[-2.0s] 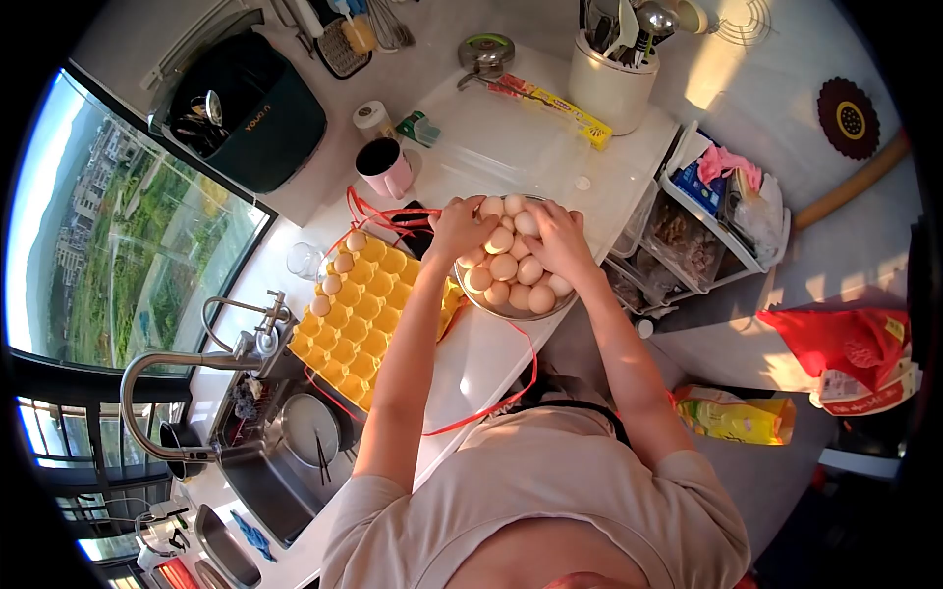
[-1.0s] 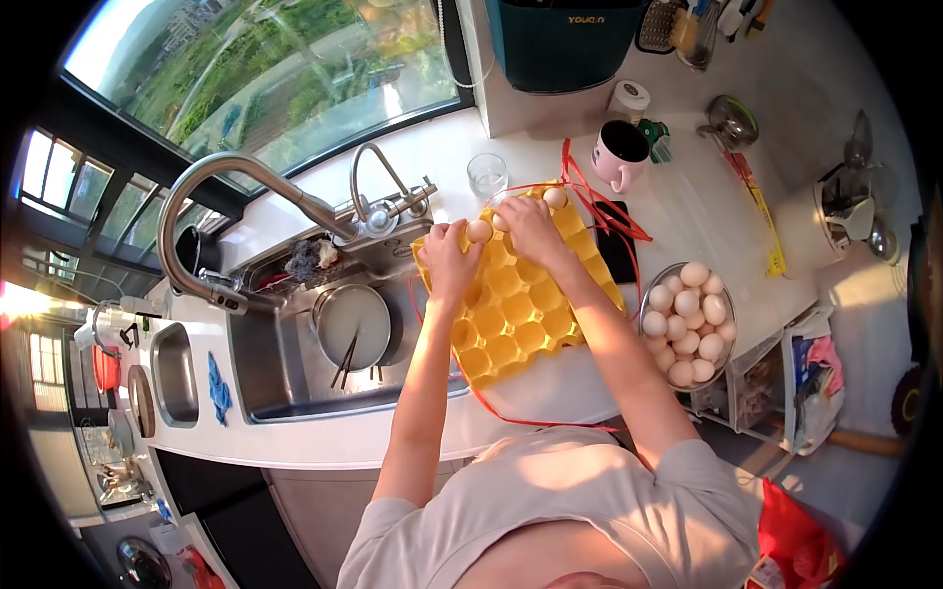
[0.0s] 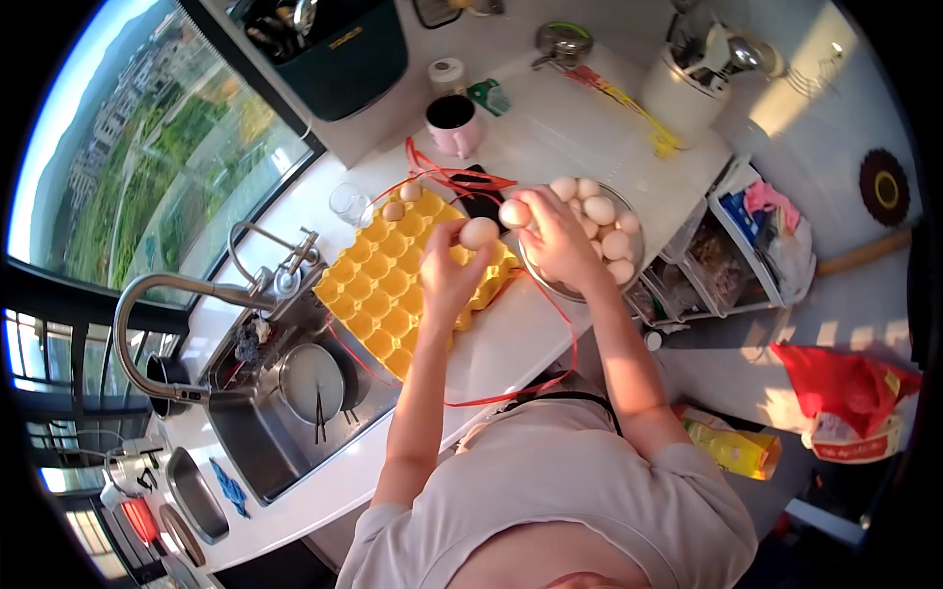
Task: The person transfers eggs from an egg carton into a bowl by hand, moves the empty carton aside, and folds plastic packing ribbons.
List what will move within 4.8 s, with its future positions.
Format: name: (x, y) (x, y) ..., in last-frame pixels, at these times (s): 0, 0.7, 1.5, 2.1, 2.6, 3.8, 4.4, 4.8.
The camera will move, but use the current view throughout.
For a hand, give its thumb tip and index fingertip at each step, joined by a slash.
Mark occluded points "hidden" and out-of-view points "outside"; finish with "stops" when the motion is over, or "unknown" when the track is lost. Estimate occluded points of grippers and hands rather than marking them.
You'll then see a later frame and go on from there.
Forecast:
pale brown egg: (479, 233) (578, 281) (582, 267) (584, 257) stops
pale brown egg: (514, 214) (590, 235) stops
pale brown egg: (393, 211) (393, 211) (393, 211) (391, 210) (394, 211) (541, 228) (545, 250) (541, 250)
pale cream egg: (410, 191) (410, 191) (410, 191) (408, 193) (410, 194) (624, 252) (568, 234) (570, 233)
left hand: (485, 244)/(466, 223) (580, 294)/(573, 270) (534, 286)/(524, 268) (398, 229)/(384, 221) (398, 214)/(385, 207) (595, 272)/(585, 247) (552, 264)/(542, 247) (545, 260)/(533, 241)
right hand: (522, 229)/(517, 197) (596, 249)/(589, 225) (533, 236)/(523, 214) (416, 199)/(404, 187) (415, 191)/(404, 185) (624, 269)/(634, 242) (573, 250)/(578, 220) (570, 250)/(578, 221)

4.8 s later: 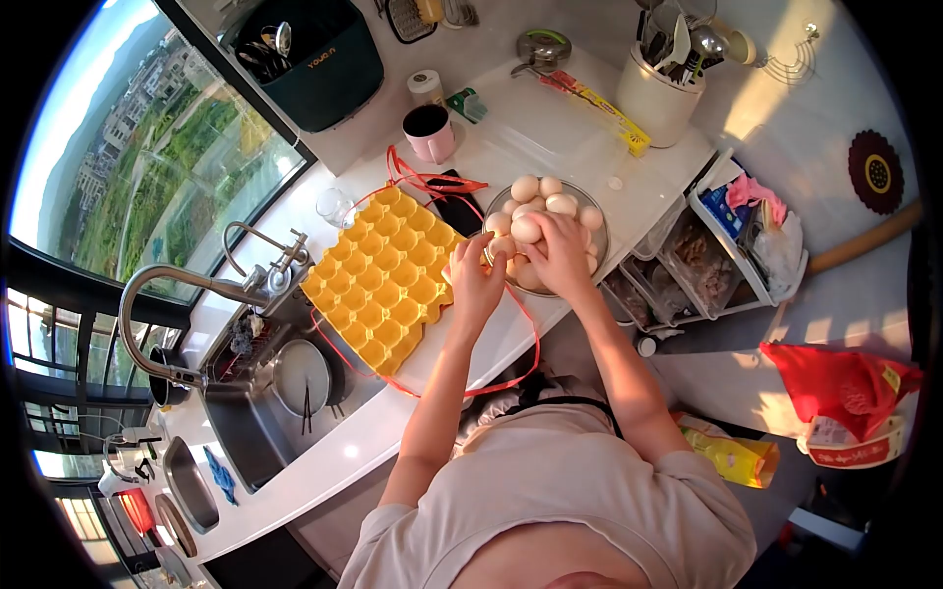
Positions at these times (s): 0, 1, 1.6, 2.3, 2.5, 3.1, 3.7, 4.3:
yellow egg tray: (383, 280) (383, 280) (383, 280) (374, 295) (366, 323) (422, 434) (603, 548) (739, 555)
red plastic packing ribbon: (427, 181) (427, 181) (427, 181) (427, 181) (427, 181) (427, 279) (484, 454) (655, 539)
pale brown egg: (501, 246) (500, 226) (501, 248) (501, 248) (501, 248) hidden hidden hidden
pale cream egg: (526, 228) (568, 251) (568, 252) (568, 252) (568, 252) hidden hidden hidden
left hand: (501, 254)/(491, 237) (545, 266)/(532, 236) (424, 288)/(403, 273) (343, 350)/(348, 344) (325, 377)/(332, 369) (338, 494)/(355, 473) (541, 546)/(556, 534) (683, 584)/(688, 575)
right hand: (525, 244)/(530, 215) (569, 267)/(574, 236) (511, 272)/(509, 244) (434, 273)/(444, 252) (426, 295)/(434, 276) (505, 425)/(491, 417) (665, 561)/(659, 554) (726, 582)/(725, 575)

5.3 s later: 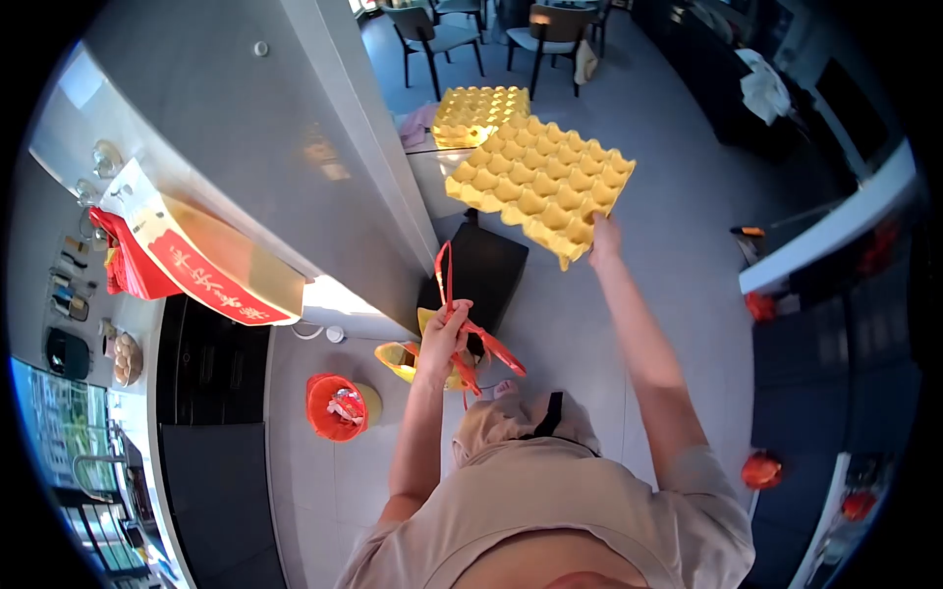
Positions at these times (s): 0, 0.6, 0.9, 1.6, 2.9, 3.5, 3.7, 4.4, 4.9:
yellow egg tray: (542, 183) (484, 109) stops
red plastic packing ribbon: (466, 330) (462, 266) (465, 246) (445, 385) (492, 428) (437, 371) (465, 386) (466, 395) (458, 375)
left hand: (462, 304)/(470, 305) (442, 198)/(448, 199) (440, 171)/(445, 173) (408, 411)/(408, 398) (479, 491)/(495, 470) (546, 353)/(530, 348) (536, 379)/(533, 374) (493, 419)/(476, 407) (528, 389)/(503, 378)
right hand: (594, 212)/(592, 206) (524, 105)/(522, 107) (523, 107)/(532, 104) (498, 294)/(495, 302) (533, 354)/(539, 345) (469, 373)/(482, 388) (500, 385)/(491, 380) (540, 411)/(528, 411) (482, 376)/(495, 388)

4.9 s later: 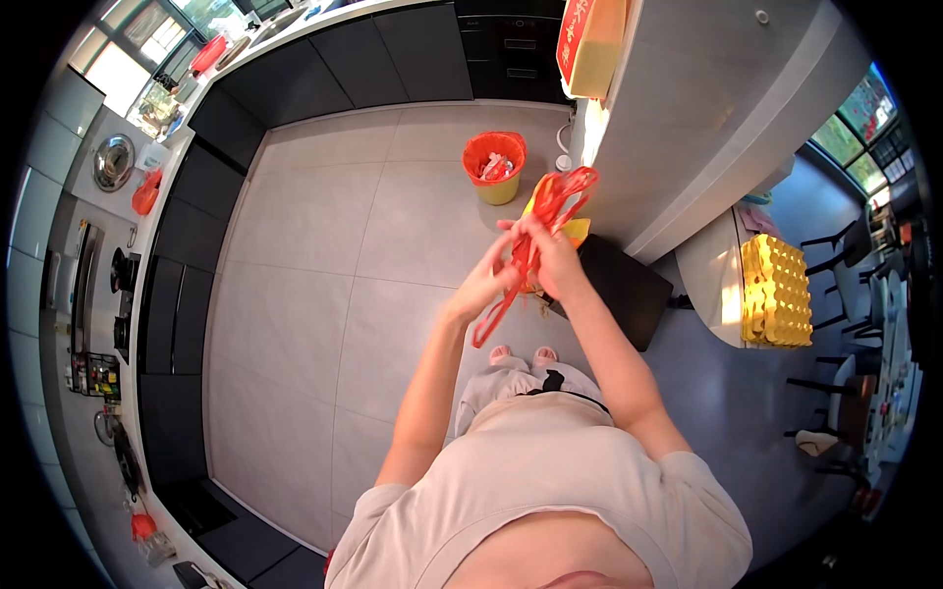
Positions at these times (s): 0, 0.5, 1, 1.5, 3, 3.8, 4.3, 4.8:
red plastic packing ribbon: (530, 243) (503, 270) (535, 255) (527, 265) (556, 238) (541, 248) (549, 246) (510, 289)
left hand: (516, 260)/(527, 247) (495, 278)/(494, 288) (512, 256)/(513, 247) (516, 240)/(526, 247) (536, 289)/(523, 280) (509, 254)/(498, 247) (509, 275)/(507, 283) (510, 275)/(515, 283)
right hand: (531, 215)/(519, 228) (511, 295)/(525, 295) (520, 264)/(509, 265) (510, 280)/(509, 285) (554, 220)/(544, 227) (528, 246)/(525, 258) (532, 252)/(528, 264) (541, 292)/(533, 290)

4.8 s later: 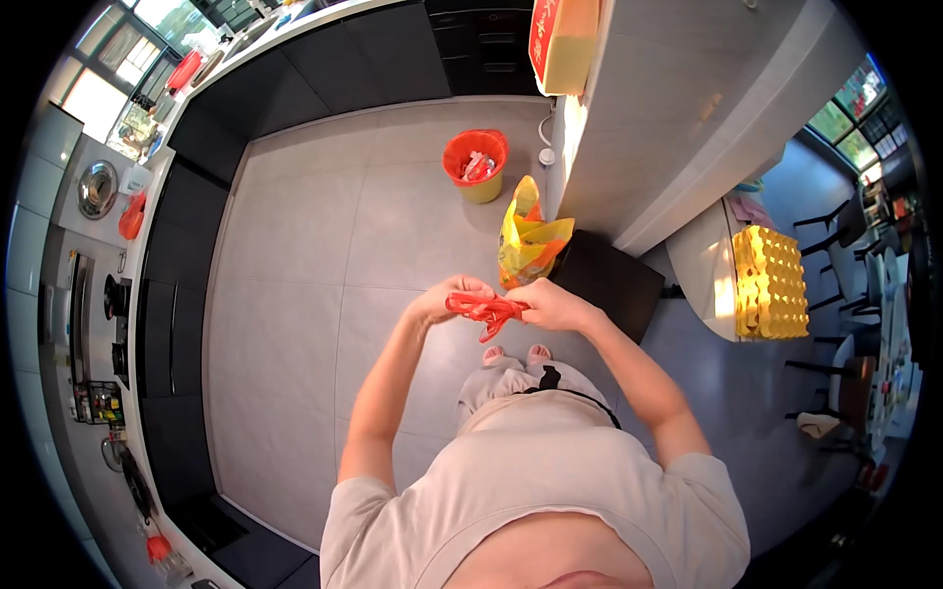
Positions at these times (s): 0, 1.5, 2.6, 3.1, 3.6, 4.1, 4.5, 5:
red plastic packing ribbon: (488, 309) (479, 326) (484, 283) (481, 279) (491, 279) (489, 280) (491, 279) (490, 272)
left hand: (487, 294)/(493, 301) (485, 309)/(483, 314) (476, 280)/(479, 279) (483, 281)/(490, 281) (480, 287)/(486, 284) (469, 292)/(448, 258) (482, 302)/(479, 298) (496, 289)/(495, 290)
right hand: (519, 311)/(511, 310) (496, 324)/(494, 324) (491, 281)/(493, 275) (491, 289)/(492, 284) (497, 286)/(498, 279) (491, 286)/(497, 281) (494, 280)/(500, 277) (503, 287)/(507, 278)

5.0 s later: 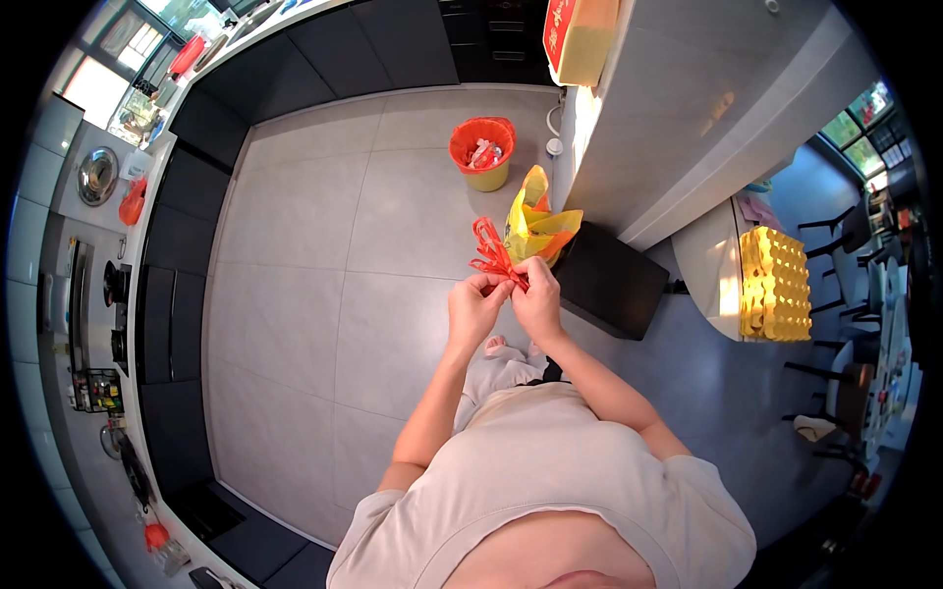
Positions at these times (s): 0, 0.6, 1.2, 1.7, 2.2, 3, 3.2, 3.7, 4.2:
red plastic packing ribbon: (501, 264) (495, 261) (482, 267) (489, 272) (495, 287) (481, 285) (461, 277) (362, 189) (384, 81)
left hand: (508, 281)/(506, 282) (492, 265)/(491, 268) (480, 272)/(473, 263) (474, 265)/(481, 267) (482, 259)/(495, 277) (490, 279)/(493, 275) (465, 274)/(471, 270) (360, 185)/(375, 180) (383, 83)/(389, 83)
right hand: (514, 279)/(519, 270) (504, 270)/(507, 265) (495, 285)/(492, 276) (503, 275)/(500, 272) (522, 256)/(522, 256) (524, 246)/(521, 246) (497, 243)/(497, 242) (375, 189)/(377, 173) (380, 79)/(384, 81)

